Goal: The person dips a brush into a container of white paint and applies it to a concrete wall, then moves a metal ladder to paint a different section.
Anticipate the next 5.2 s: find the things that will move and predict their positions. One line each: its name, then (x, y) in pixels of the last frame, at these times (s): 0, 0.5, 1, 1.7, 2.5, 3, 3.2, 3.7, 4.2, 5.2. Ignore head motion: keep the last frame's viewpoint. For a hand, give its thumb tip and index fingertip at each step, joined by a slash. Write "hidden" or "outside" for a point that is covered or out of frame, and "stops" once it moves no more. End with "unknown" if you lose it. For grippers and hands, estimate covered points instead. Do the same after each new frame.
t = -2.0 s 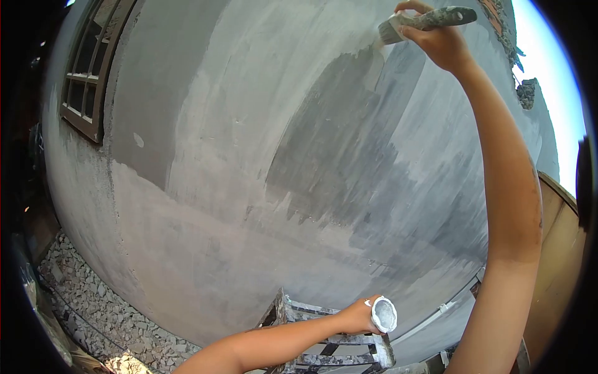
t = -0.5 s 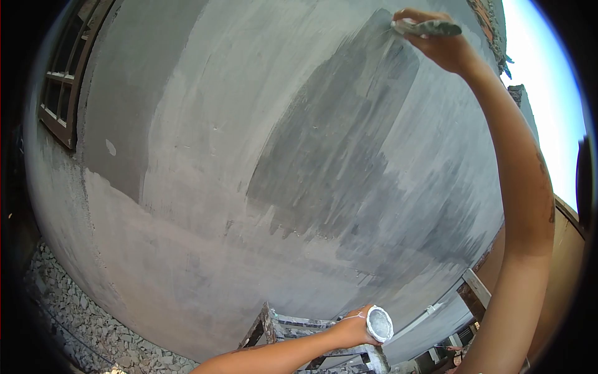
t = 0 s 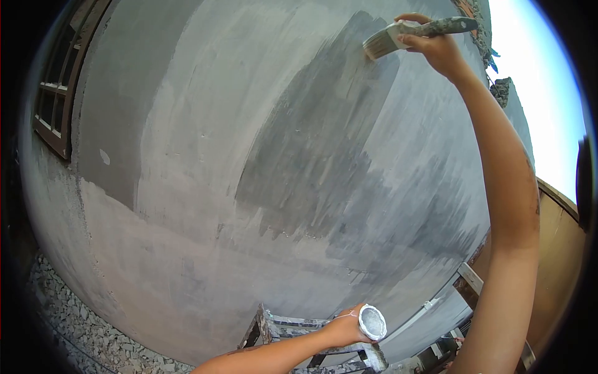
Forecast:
paint-spattered paintbrush: (419, 33) (372, 235) (380, 210) (394, 244) (434, 115) (395, 247) (473, 130) (462, 126) (444, 171) (433, 185)
right hand: (398, 43)/(392, 28) (367, 220)/(353, 212) (383, 198)/(372, 191) (387, 226)/(373, 219) (415, 126)/(411, 112) (391, 233)/(380, 227) (448, 126)/(447, 113) (438, 129)/(437, 115) (428, 174)/(424, 164) (420, 188)/(413, 178)

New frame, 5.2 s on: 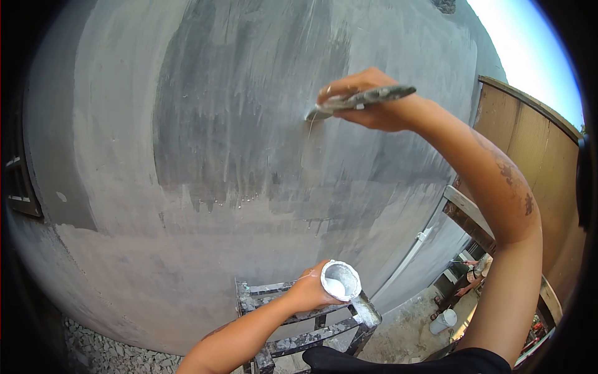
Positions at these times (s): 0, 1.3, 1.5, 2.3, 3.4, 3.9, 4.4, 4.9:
paint-spattered paintbrush: (357, 101) (395, 90) (440, 31) (364, 257) hidden (412, 91) (384, 140) (381, 40)
white plastic paint cup: hidden (337, 278) (331, 272) (327, 269) (322, 264) (328, 268) stops
right hand: (341, 109)/(326, 99) (376, 98)/(368, 83) (408, 31)/(407, 18) (349, 267)/(337, 256) (411, 35)/(407, 23) (395, 99)/(388, 86) (367, 128)/(355, 120) (360, 46)/(350, 35)

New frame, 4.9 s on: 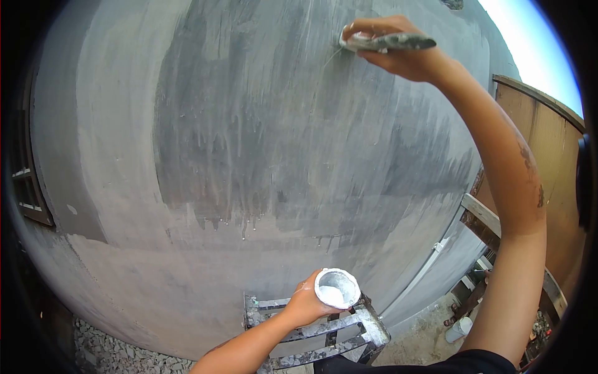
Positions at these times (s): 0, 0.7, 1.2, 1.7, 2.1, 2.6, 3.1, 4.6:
paint-spattered paintbrush: (385, 43) outside (422, 106) (429, 167) (439, 111) (439, 29) outside (395, 324)
right hand: (362, 52)/(349, 39) (331, 9)/outside (409, 118)/(398, 108) (416, 161)/(408, 154) (419, 19)/(409, 9) (412, 31)/(403, 19) outside (385, 322)/(396, 312)

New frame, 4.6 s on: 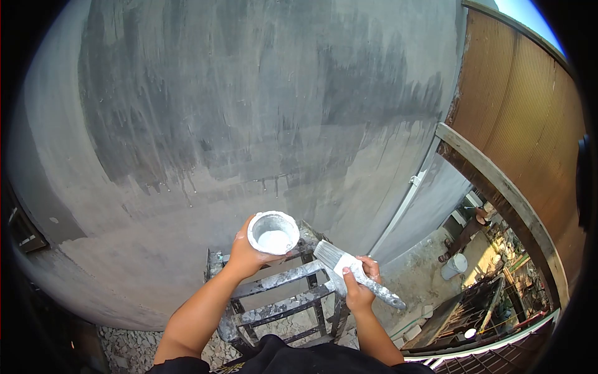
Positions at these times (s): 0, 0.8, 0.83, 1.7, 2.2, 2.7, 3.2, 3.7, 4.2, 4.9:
paint-spattered paintbrush: (357, 273) (301, 213) (303, 207) (290, 190) (211, 153) (195, 225) (175, 244) (163, 259) (145, 262) (88, 197)
white plastic paint cup: (274, 235) (238, 218) (238, 218) (205, 228) (158, 286) (161, 300) (165, 312) (161, 317) (161, 320) (162, 324)
left hand: (291, 255)/(273, 221) (257, 224)/(234, 206) (257, 225)/(234, 207) (224, 233)/(202, 215) (179, 288)/(152, 273) unknown
right hand: (345, 270)/(357, 259) (300, 218)/(282, 211) (298, 211)/(282, 204) (277, 190)/(265, 180) (195, 170)/(176, 159) (196, 217)/(176, 217) (177, 233)/(162, 232) (163, 243)/(153, 243) (140, 246)/(131, 246) (93, 196)/(83, 198)

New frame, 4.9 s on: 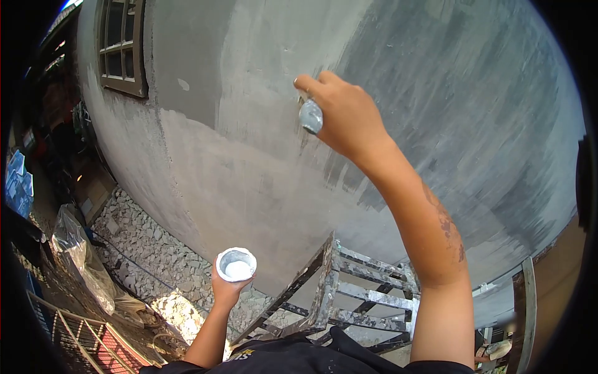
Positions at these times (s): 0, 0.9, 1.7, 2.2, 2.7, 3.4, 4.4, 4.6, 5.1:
paint-spattered paintbrush: (309, 110) (278, 212) (307, 264) (288, 253) (355, 266) (430, 273) (447, 285) (450, 288) (452, 290)
white plastic paint cup: (236, 266) (237, 268) (268, 280) (261, 267) (325, 283) (404, 292) (423, 297) (426, 301) (429, 304)
left hand: (256, 276)/(232, 254) (256, 278)/(233, 256) (283, 299)/(261, 261) (269, 281)/(261, 233) unknown
right hand: (316, 116)/(301, 106) (286, 195)/(274, 188) (288, 277)/(281, 261) (373, 309)/(383, 286) unknown

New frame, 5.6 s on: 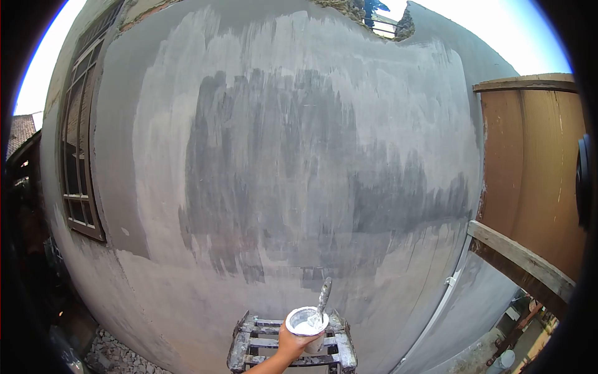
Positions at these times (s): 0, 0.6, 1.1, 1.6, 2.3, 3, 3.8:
paint-spattered paintbrush: (320, 304) (312, 286) (339, 274) (345, 277) stops
white plastic paint cup: (308, 327) (295, 312) (326, 300) (333, 302) stops
left hand: (323, 332)/(307, 314) (307, 317)/(299, 302) (334, 297)/(326, 287) (343, 300)/(338, 293) (340, 305)/(326, 297) (273, 352)/(271, 336) (270, 352)/(272, 330)

